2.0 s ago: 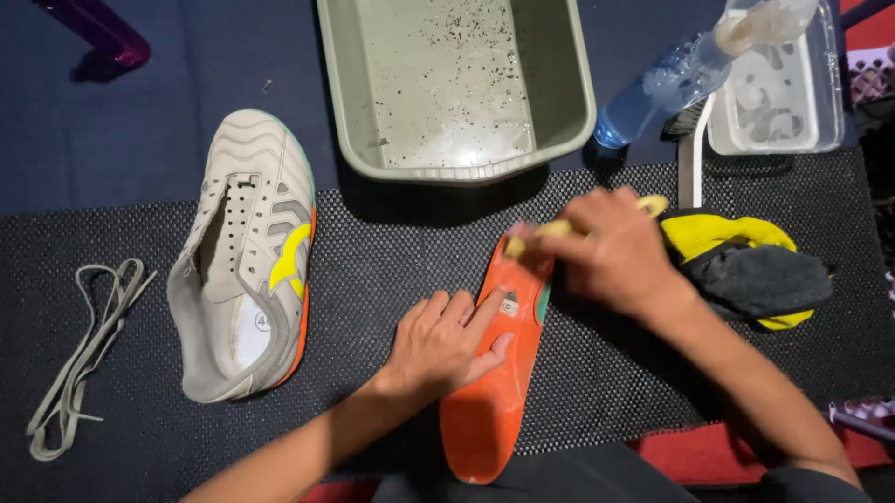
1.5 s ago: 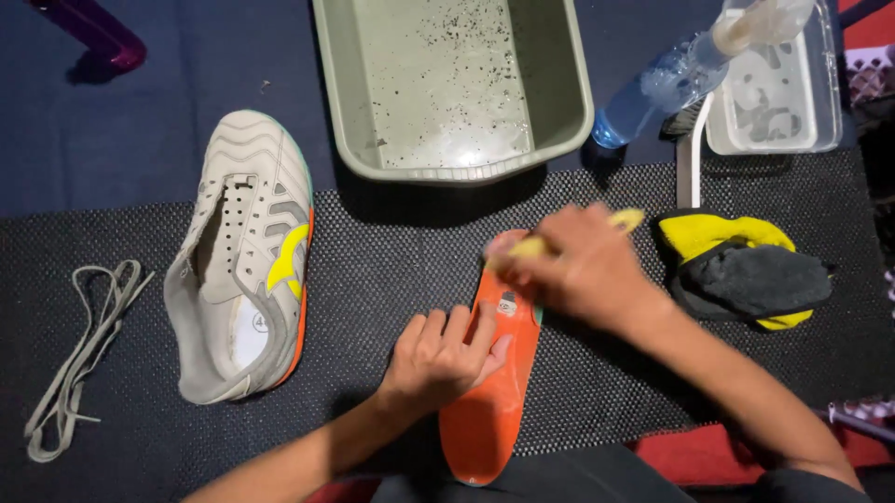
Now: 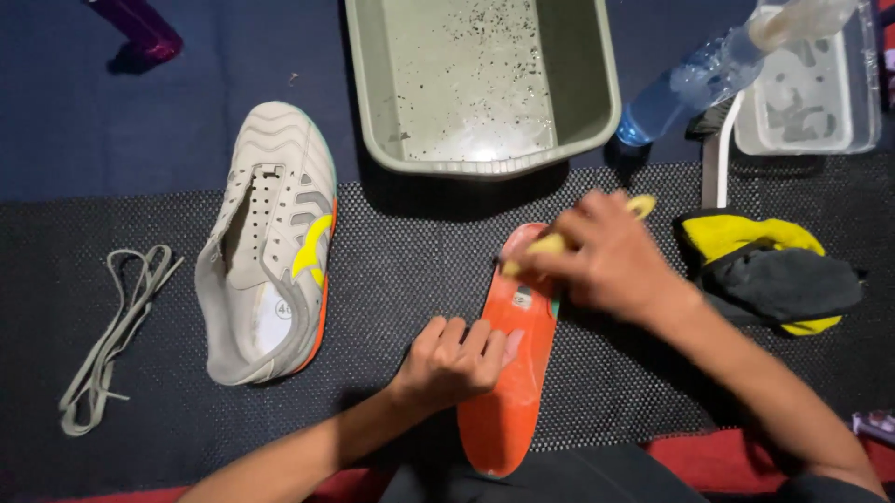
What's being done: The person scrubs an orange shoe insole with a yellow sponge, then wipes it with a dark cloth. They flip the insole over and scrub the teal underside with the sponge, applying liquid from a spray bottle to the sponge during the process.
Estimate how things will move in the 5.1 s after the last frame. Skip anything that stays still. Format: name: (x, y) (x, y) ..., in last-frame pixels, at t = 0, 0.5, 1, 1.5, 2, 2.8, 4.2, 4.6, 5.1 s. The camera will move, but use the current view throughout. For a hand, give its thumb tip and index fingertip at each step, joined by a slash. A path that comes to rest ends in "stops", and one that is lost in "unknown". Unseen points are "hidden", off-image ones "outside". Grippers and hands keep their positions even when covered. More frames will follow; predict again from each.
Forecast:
yellow-handled scrub brush: (575, 238) (609, 213) (619, 232) (605, 267) (628, 233) (579, 245) (622, 224) (614, 248) (612, 266)
left hand: (492, 335)/(478, 357) (513, 331)/(517, 288) (518, 333)/(524, 287) (518, 330)/(527, 287) (518, 331)/(527, 288) (518, 329)/(530, 285) (517, 329)/(527, 284) (517, 328)/(532, 283) (520, 328)/(535, 285)
right hand: (542, 265)/(531, 264) (583, 237)/(558, 234) (599, 254)/(562, 261) (597, 301)/(572, 306) (610, 256)/(579, 256) (552, 259)/(526, 261) (600, 243)/(578, 243) (615, 267)/(577, 271) (612, 305)/(565, 301)

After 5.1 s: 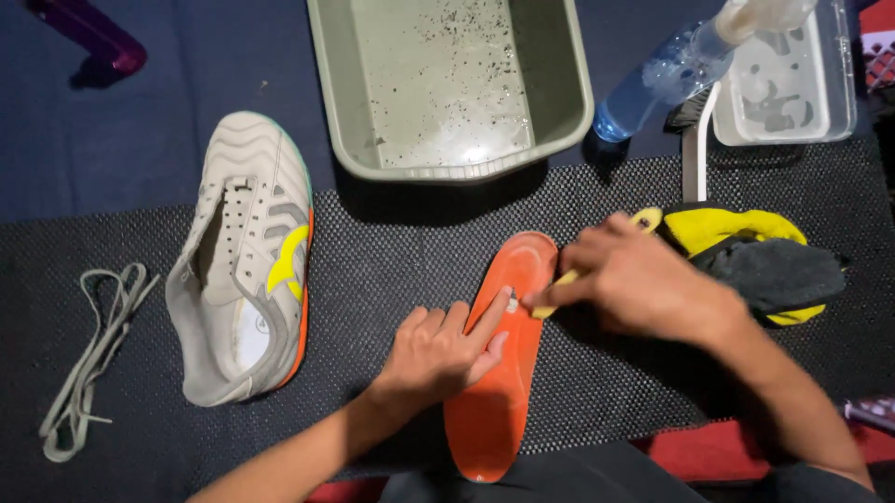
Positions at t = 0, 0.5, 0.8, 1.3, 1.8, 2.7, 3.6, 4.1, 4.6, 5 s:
yellow-handled scrub brush: (593, 265) (591, 269) (608, 249) (588, 254) (578, 257) (566, 246) (567, 243) (554, 259) (548, 270) (573, 231)
left hand: (501, 332)/(515, 289) (500, 327)/(508, 285) (499, 326)/(506, 285) (503, 333)/(499, 302) (497, 333)/(494, 306) (495, 331)/(481, 319) (504, 337)/(466, 346) stops
right hand: (594, 305)/(547, 302) (597, 311)/(533, 300) (596, 281)/(549, 277) (581, 284)/(553, 290) (566, 285)/(536, 291) (526, 275)/(511, 280) (543, 265)/(531, 275) (522, 284)/(511, 292) (519, 292)/(505, 302) (549, 251)/(532, 257)

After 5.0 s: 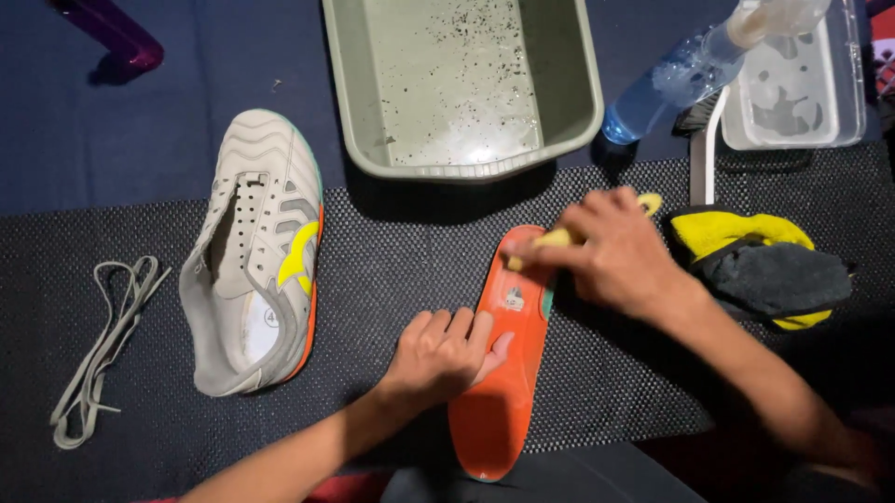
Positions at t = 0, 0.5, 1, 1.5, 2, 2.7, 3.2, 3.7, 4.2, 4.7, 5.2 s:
yellow-handled scrub brush: (580, 233) (589, 221) (595, 229) (597, 265) (593, 266) (599, 270) (589, 268) (584, 266) (566, 250) (537, 263) (569, 226)
left hand: (508, 335)/(470, 342) (511, 335)/(470, 343) (508, 334)/(469, 342) (509, 334)/(482, 320) (512, 332)/(497, 300) (508, 329)/(501, 293) (506, 323)/(474, 332) (505, 329)/(479, 318) (491, 326)/(467, 344) (487, 333)/(467, 349) (479, 332)/(463, 346)
right hand: (556, 252)/(539, 258) (554, 238)/(541, 235) (569, 248)/(546, 253) (589, 286)/(564, 300) (586, 294)/(552, 306) (589, 309)/(537, 308) (580, 303)/(524, 303) (571, 296)/(540, 305) (525, 277)/(507, 275) (489, 300)/(476, 302) (538, 248)/(517, 250)

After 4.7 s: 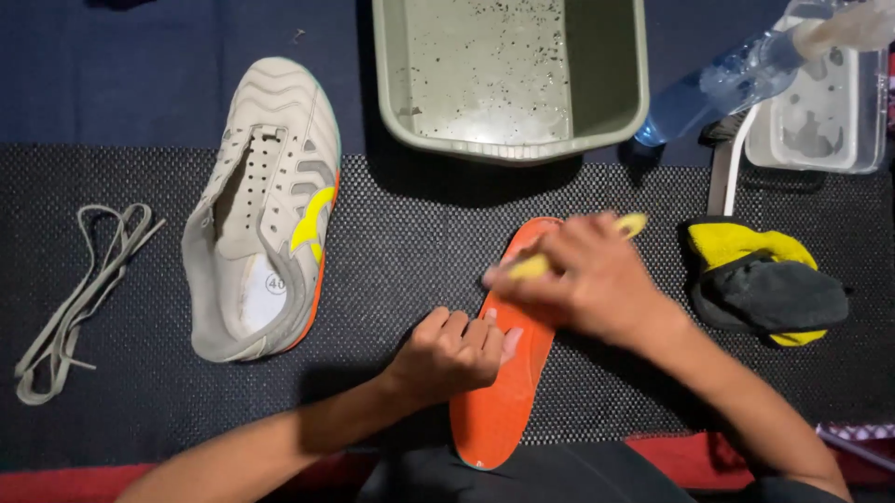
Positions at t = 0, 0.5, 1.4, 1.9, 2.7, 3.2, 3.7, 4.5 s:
yellow-handled scrub brush: (565, 254) (598, 220) (605, 236) (602, 249) (560, 281) (541, 279) (546, 274) (532, 294)
left hand: (505, 322)/(481, 336) (499, 319)/(479, 332) (501, 319)/(482, 337) (504, 319)/(481, 339) (516, 345)/(487, 370) (521, 359)/(499, 385) (504, 373)/(519, 362) (505, 376)/(520, 363)
right hand: (511, 288)/(497, 289) (564, 239)/(542, 239) (567, 242)/(530, 221) (563, 257)/(530, 243) (509, 311)/(478, 294) (501, 315)/(469, 317) (508, 299)/(471, 304) (495, 325)/(458, 331)

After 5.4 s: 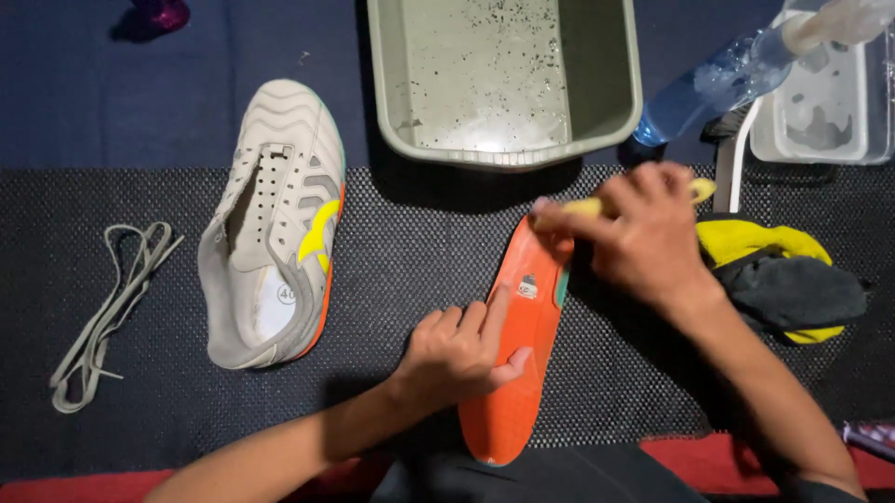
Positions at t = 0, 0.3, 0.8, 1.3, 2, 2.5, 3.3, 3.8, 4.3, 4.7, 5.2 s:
yellow-handled scrub brush: (620, 204) (619, 211) (630, 214) (635, 207) (617, 224) (618, 215) (649, 253) (634, 274) (625, 300) (635, 255) (615, 262)
left hand: (529, 344)/(501, 282) (526, 347)/(507, 284) (523, 347)/(518, 280) (529, 346)/(515, 277) (530, 344)/(516, 277) (527, 345)/(522, 279) (531, 345)/(515, 276) (530, 344)/(530, 282) (532, 345)/(527, 279) (529, 346)/(524, 280) (529, 346)/(520, 288)
right hand: (590, 209)/(542, 203) (583, 220)/(551, 228) (604, 234)/(571, 242) (630, 221)/(557, 210) (593, 241)/(542, 225) (594, 224)/(554, 225) (636, 274)/(568, 255) (607, 300)/(557, 291) (585, 320)/(570, 318) (598, 269)/(581, 265) (593, 281)/(580, 287)

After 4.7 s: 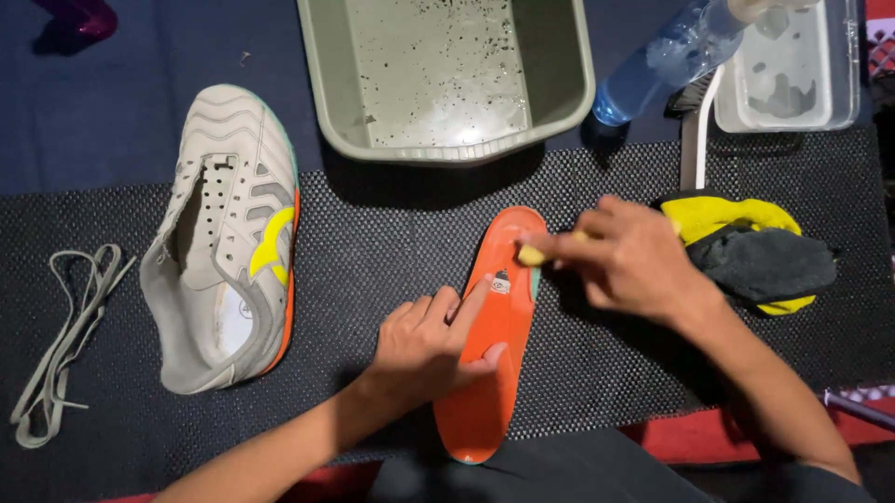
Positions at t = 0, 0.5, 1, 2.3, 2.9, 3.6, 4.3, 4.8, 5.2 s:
yellow-handled scrub brush: (597, 243) (581, 250) (570, 245) (515, 261) (493, 301) (535, 205) (550, 209) (574, 184) (599, 215)
left hand: (498, 343)/(487, 277) (498, 343)/(485, 284) (497, 345)/(463, 308) (463, 371)/(425, 312) (457, 375)/(425, 314) (459, 375)/(428, 317) (454, 385)/(453, 310) (461, 387)/(472, 278) (479, 337)/(481, 272)
right hand: (561, 260)/(544, 257) (560, 271)/(548, 278) (542, 267)/(531, 267) (472, 300)/(466, 295) (472, 328)/(435, 344) (472, 248)/(472, 233) (503, 234)/(501, 237) (536, 203)/(526, 209) (568, 235)/(552, 256)

